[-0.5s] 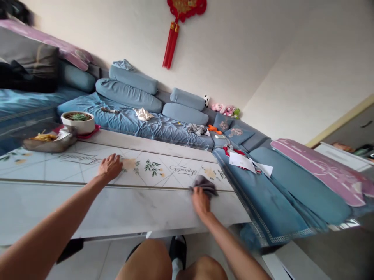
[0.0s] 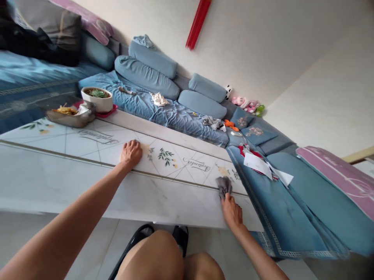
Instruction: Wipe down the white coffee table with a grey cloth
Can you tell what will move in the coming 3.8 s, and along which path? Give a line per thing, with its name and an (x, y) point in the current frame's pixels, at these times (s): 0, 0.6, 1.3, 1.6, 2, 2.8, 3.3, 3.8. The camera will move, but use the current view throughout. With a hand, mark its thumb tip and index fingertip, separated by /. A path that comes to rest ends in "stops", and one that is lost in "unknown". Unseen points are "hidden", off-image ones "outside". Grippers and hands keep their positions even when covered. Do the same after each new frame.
grey cloth: (224, 187) (211, 183) (209, 196) (195, 181) (198, 182) (196, 170) (197, 171) (196, 196)
right hand: (219, 199)/(221, 198) (210, 198)/(212, 196) (210, 215)/(207, 210) (188, 198)/(189, 195) (191, 196)/(191, 192) (189, 184)/(190, 179) (189, 183)/(190, 180) (187, 213)/(187, 209)

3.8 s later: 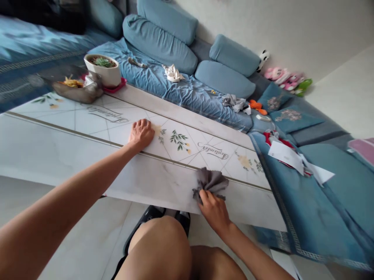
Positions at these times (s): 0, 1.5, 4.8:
grey cloth: (210, 184) (213, 194) (130, 90)
left hand: (151, 129)/(150, 124) (150, 129)/(151, 125) (143, 111)/(148, 111)
right hand: (198, 200)/(198, 196) (218, 208)/(213, 213) (128, 97)/(128, 93)

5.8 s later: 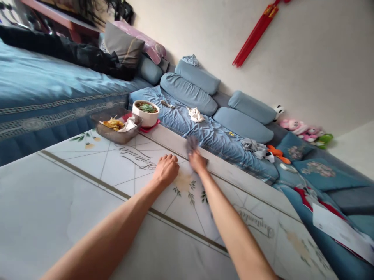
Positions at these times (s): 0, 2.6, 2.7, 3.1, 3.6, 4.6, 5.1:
grey cloth: (193, 146) outside outside (231, 248) outside (225, 212) (327, 257)
left hand: (174, 163)/(176, 163) (161, 215)/(163, 195) (161, 215)/(163, 195) (163, 216)/(163, 196) (166, 216)/(166, 198) (165, 217)/(163, 198) (165, 217)/(163, 198)
right hand: (191, 155)/(191, 155) outside outside (215, 264)/(221, 253) outside (215, 222)/(218, 216) (319, 252)/(318, 256)

